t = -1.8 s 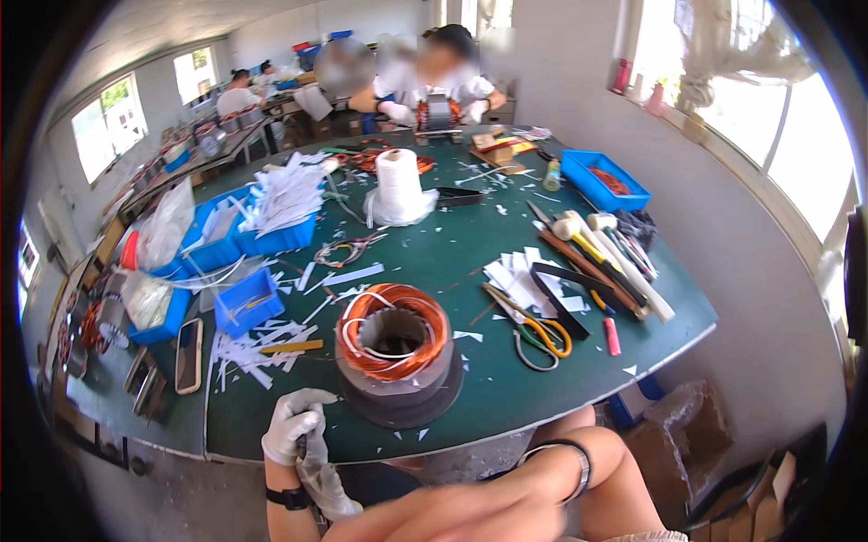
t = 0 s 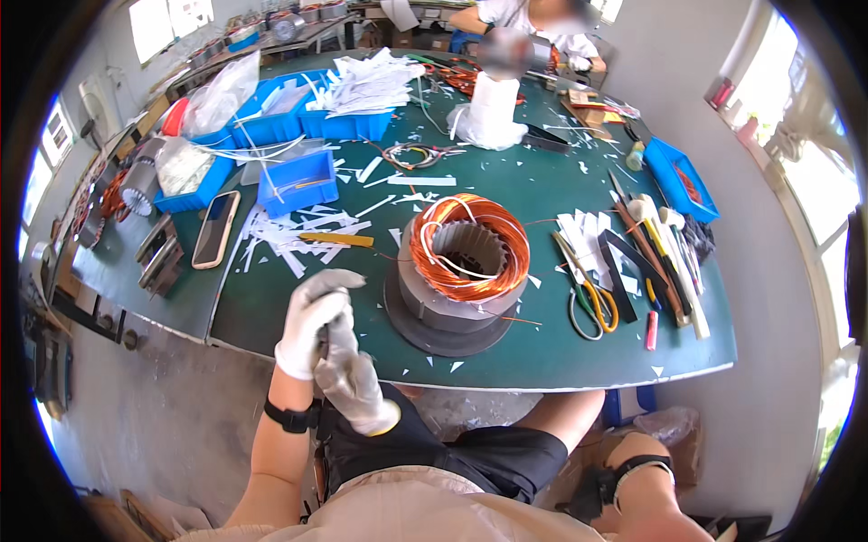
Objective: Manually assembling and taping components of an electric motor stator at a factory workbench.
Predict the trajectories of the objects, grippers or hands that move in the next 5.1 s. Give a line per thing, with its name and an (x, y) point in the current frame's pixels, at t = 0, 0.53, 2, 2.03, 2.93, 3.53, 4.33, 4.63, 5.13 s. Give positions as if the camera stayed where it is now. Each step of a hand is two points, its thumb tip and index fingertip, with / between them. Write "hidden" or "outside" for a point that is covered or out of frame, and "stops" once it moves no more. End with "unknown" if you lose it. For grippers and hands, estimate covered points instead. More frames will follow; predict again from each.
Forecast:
grey-palmed work glove: (353, 379) (434, 444) (488, 328) (496, 326) (562, 318) (602, 371) (614, 388) (613, 388) (612, 402)
left hand: (344, 300)/(360, 285) (420, 368)/(453, 358) (443, 162)/(450, 125) (469, 146)/(471, 109) (572, 387)/(592, 368) (600, 478)/(623, 471) (585, 488)/(597, 480) (580, 485)/(592, 481) (558, 503)/(570, 508)

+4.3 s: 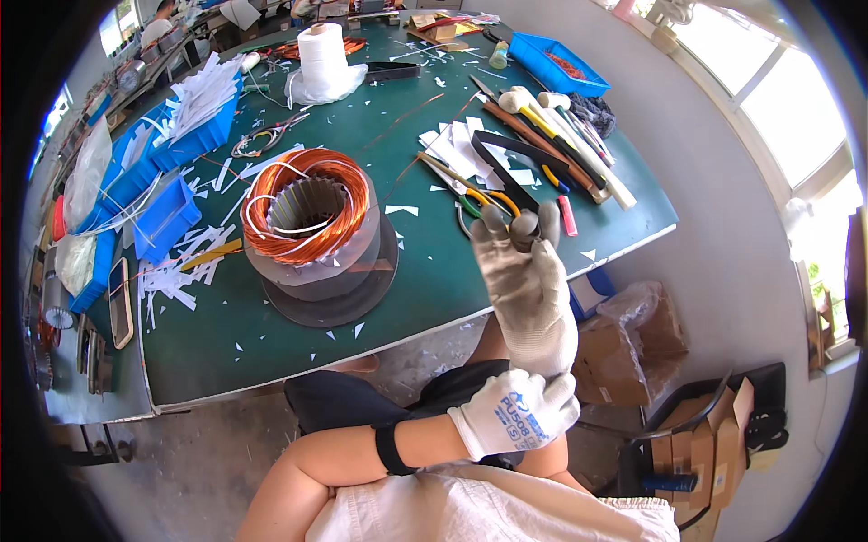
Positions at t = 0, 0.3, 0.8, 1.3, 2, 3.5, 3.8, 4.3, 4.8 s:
grey-palmed work glove: (529, 291) (531, 291) (537, 307) hidden hidden hidden hidden hidden hidden
left hand: (552, 407)/(561, 395) (545, 406)/(557, 397) (532, 432)/(546, 434) (489, 342)/(472, 272) (302, 297)/(296, 276) (219, 157)/(218, 134) unknown
right hand: (557, 241)/(520, 197) (599, 250)/(530, 207) (589, 281)/(553, 230) (568, 327)/(517, 299) (353, 294)/(336, 263) (332, 103)/(323, 91) (611, 83)/(598, 44) (443, 259)/(438, 250) (618, 163)/(612, 158)

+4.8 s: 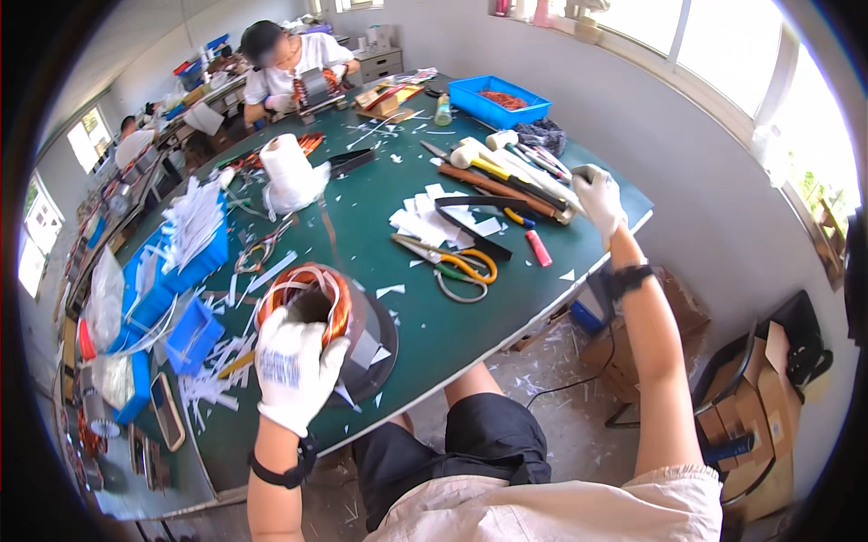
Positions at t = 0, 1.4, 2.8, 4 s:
pink paint marker: hidden (450, 357) (368, 237) (430, 373)
paint marker cap: hidden (396, 400) (333, 403) (340, 408)
left hand: (336, 340)/(317, 321) (429, 394)/(407, 368) (334, 400)/(348, 411) (351, 407)/(349, 398)
right hand: (574, 180)/(569, 176) (456, 354)/(438, 352) (344, 275)/(354, 267) (395, 365)/(396, 353)

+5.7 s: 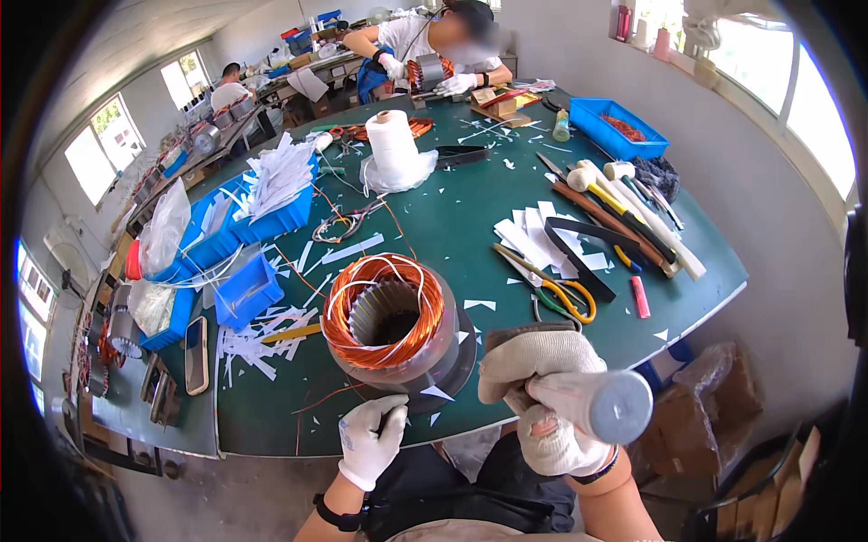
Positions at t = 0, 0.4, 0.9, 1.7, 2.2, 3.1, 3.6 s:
copper-wound motor stator: (391, 325) (391, 325) (391, 325) (388, 315) (386, 310) (409, 343) (405, 338)
pink paint marker: (590, 400) (579, 264) (495, 290) (514, 301) (509, 319) (543, 254) (506, 131)
left hand: (400, 411)/(402, 403) (403, 410)/(405, 402) (396, 412)/(393, 403) (341, 338)/(321, 291) (333, 327)/(359, 284) (376, 348)/(379, 310) (369, 347)/(383, 311)
right hand: (529, 436)/(483, 357) (548, 346)/(529, 258) (494, 362)/(501, 308) (522, 345)/(513, 319) (507, 359)/(500, 335) (537, 291)/(550, 252) (508, 158)/(520, 159)

